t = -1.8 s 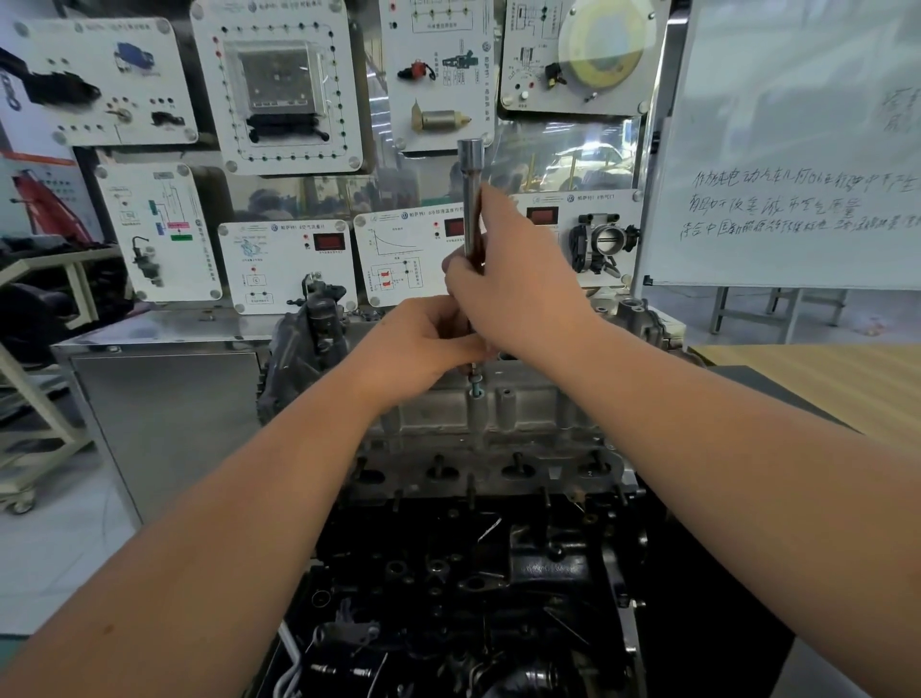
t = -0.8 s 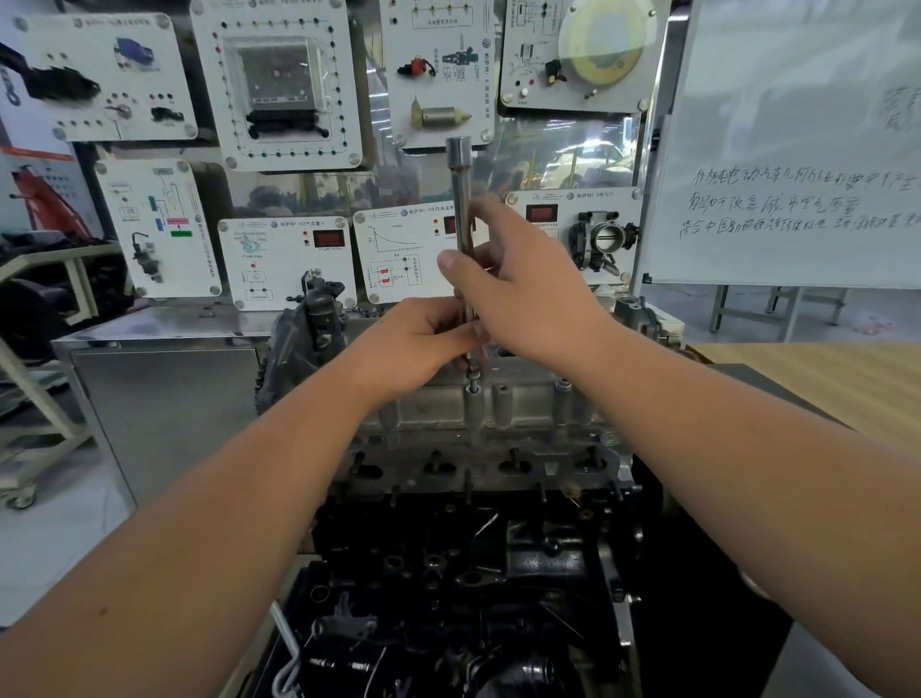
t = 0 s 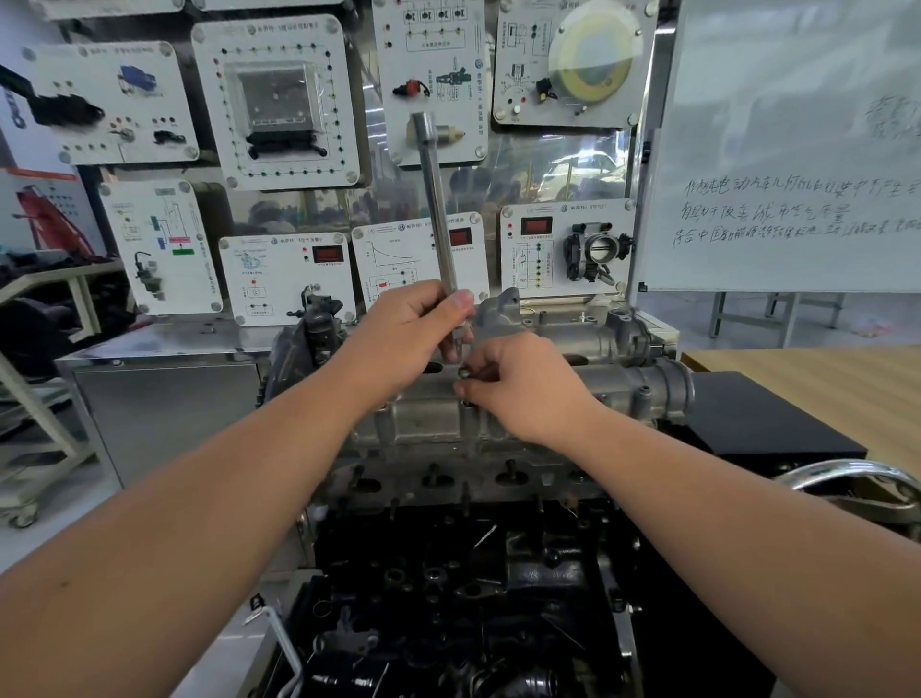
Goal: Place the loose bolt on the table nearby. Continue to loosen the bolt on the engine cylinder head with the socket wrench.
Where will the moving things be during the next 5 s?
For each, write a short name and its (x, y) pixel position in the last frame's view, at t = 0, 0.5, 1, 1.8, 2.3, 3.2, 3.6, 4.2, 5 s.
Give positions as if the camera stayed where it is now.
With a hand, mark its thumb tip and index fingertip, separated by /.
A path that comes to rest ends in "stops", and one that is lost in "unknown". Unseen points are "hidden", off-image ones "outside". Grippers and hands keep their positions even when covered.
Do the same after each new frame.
long chrome socket wrench extension: (442, 237) (409, 248) hidden hidden hidden (550, 280) (552, 279) (565, 284) (576, 280)
long steel bolt: (465, 377) (520, 327) outside hidden hidden hidden hidden hidden hidden
long steel bolt: (559, 388) (559, 388) (559, 388) (559, 388) (559, 388) (559, 388) (576, 388) (571, 387) (594, 388)
left hand: (462, 293)/(470, 322) (458, 285)/(458, 301) unknown
right hand: (457, 383)/(467, 387) (520, 305)/(530, 291) unknown

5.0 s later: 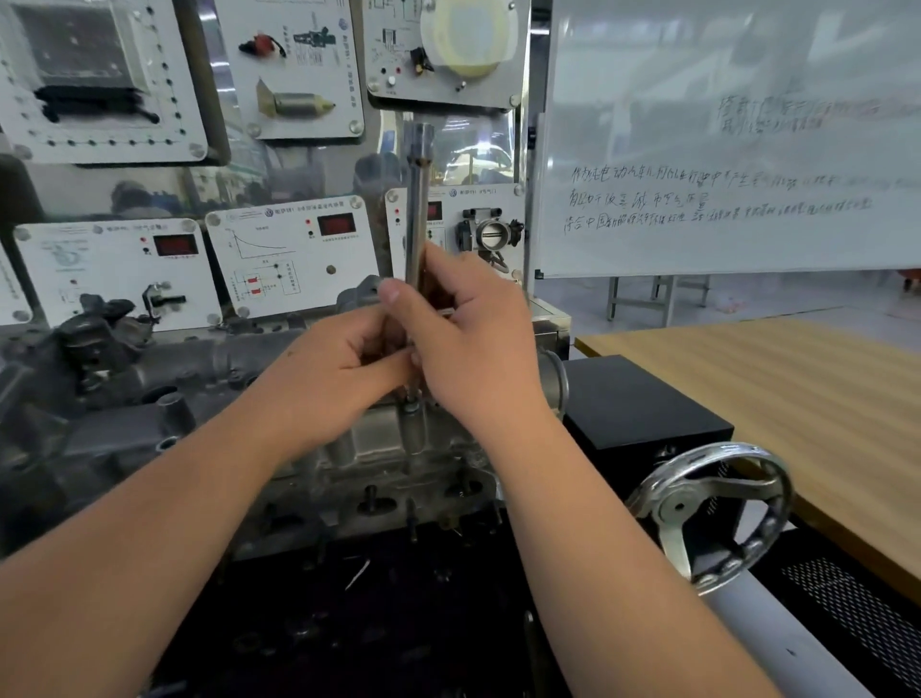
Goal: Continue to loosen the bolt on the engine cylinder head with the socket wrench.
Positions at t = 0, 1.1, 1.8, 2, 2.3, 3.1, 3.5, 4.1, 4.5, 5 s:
long chrome socket wrench extension: (416, 262) (394, 263) (403, 262) (399, 262) (395, 256) (403, 256) (399, 256) stops
left hand: (432, 349)/(440, 344) (423, 348)/(443, 324) (432, 351)/(436, 353) (426, 354)/(446, 341) (424, 349)/(438, 342) (419, 341)/(432, 350) (419, 344)/(434, 340) stops
right hand: (392, 283)/(400, 302) (389, 303)/(386, 257) (399, 295)/(410, 222) (387, 304)/(388, 266) (387, 300)/(393, 232) (402, 295)/(391, 239) (396, 301)/(383, 270) (394, 301)/(402, 232) (393, 295)/(399, 226) (389, 287)/(404, 202)

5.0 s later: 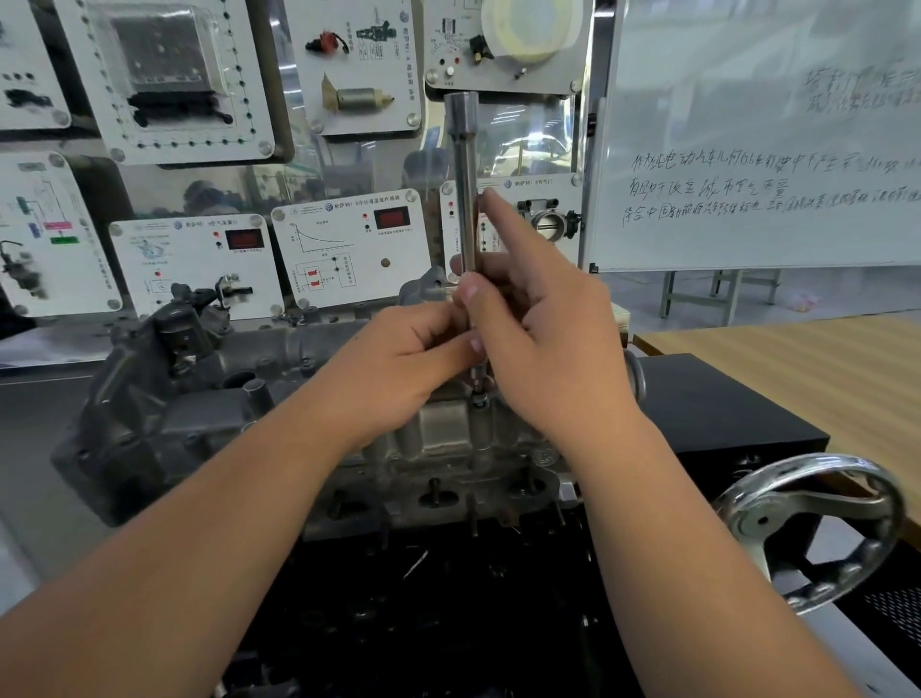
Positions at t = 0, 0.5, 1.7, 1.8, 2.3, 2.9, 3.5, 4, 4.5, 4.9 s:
left hand: (495, 327)/(509, 332) (501, 338)/(497, 334) (495, 335)/(507, 335) (499, 344)/(506, 330) (501, 341)/(507, 321) (487, 330)/(494, 331) (495, 340)/(508, 331) (494, 339)/(502, 325) (493, 344)/(493, 320) (499, 341)/(509, 331)
right hand: (466, 276)/(483, 188) (463, 273)/(480, 198) (471, 279)/(488, 206) (456, 284)/(476, 209) (460, 283)/(477, 215) (473, 282)/(474, 225) (465, 281)/(474, 215) (460, 285)/(465, 235) (463, 284)/(464, 235) (455, 285)/(469, 224)

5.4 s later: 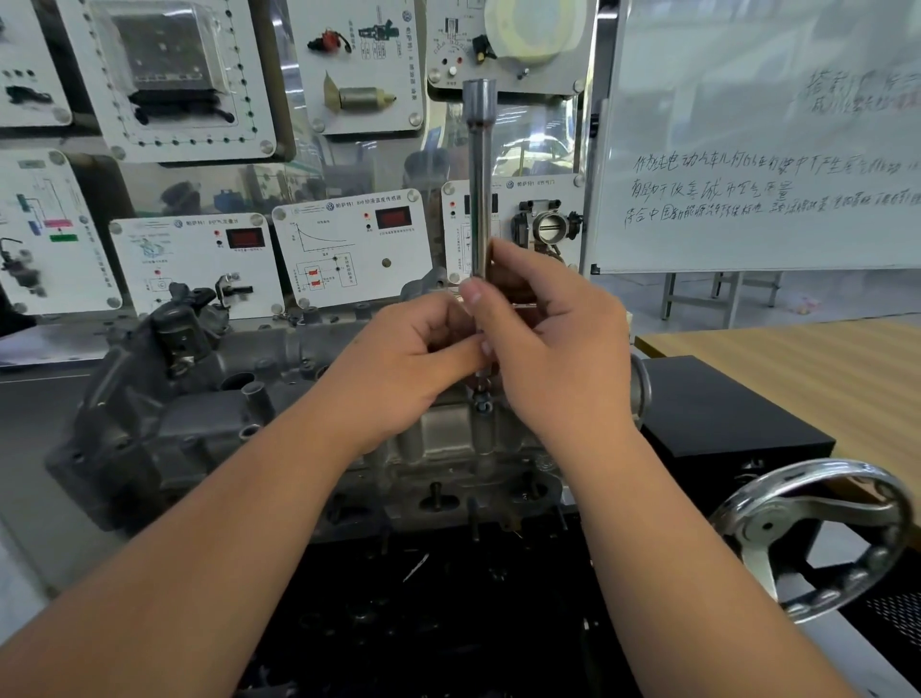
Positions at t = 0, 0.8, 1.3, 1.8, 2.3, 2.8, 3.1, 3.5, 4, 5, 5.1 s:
left hand: (502, 336)/(505, 331) (502, 334)/(505, 350) (502, 327)/(510, 334) (499, 333)/(512, 329) (502, 331)/(507, 324) (503, 331)/(512, 329) (495, 326)/(518, 335) (497, 326)/(515, 332) (497, 318)/(513, 334) (491, 332)/(510, 334) (499, 334)/(508, 324)
right hand: (477, 280)/(482, 231) (466, 273)/(487, 199) (465, 277)/(476, 217) (463, 279)/(478, 219) (459, 285)/(469, 228) (466, 276)/(478, 224) (476, 274)/(494, 197) (484, 273)/(495, 197) (483, 274)/(496, 199) (473, 274)/(484, 211) (466, 277)/(478, 220)

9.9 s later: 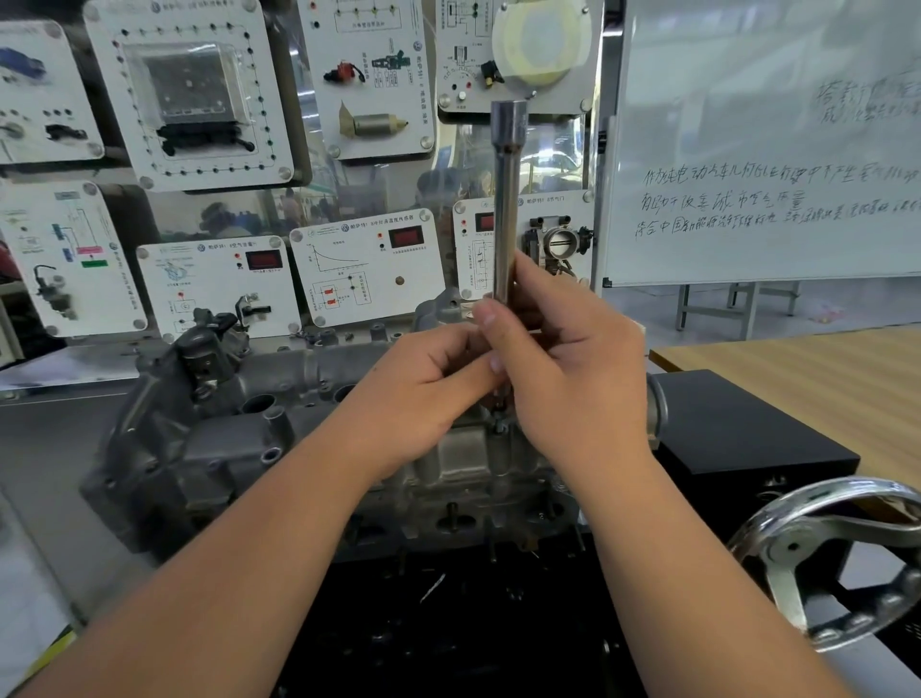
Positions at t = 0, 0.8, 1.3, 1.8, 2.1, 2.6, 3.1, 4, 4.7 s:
long chrome socket wrench extension: (504, 256) (495, 258) (497, 258) (486, 260) (511, 257) (505, 252) (500, 251) (502, 252) (494, 249)
left hand: (511, 348)/(519, 358) (515, 356)/(522, 358) (517, 351)/(529, 356) (507, 334)/(529, 343) (532, 352)/(521, 357) (510, 328)/(527, 348) (504, 333)/(522, 351) (500, 331)/(515, 355) (513, 340)/(500, 357)
right hand: (490, 301)/(491, 252) (485, 298)/(501, 221) (496, 290)/(505, 223) (494, 304)/(495, 236) (484, 276)/(484, 248) (486, 249)/(480, 217) (492, 259)/(493, 207) (503, 274)/(504, 216) (482, 282)/(487, 229)

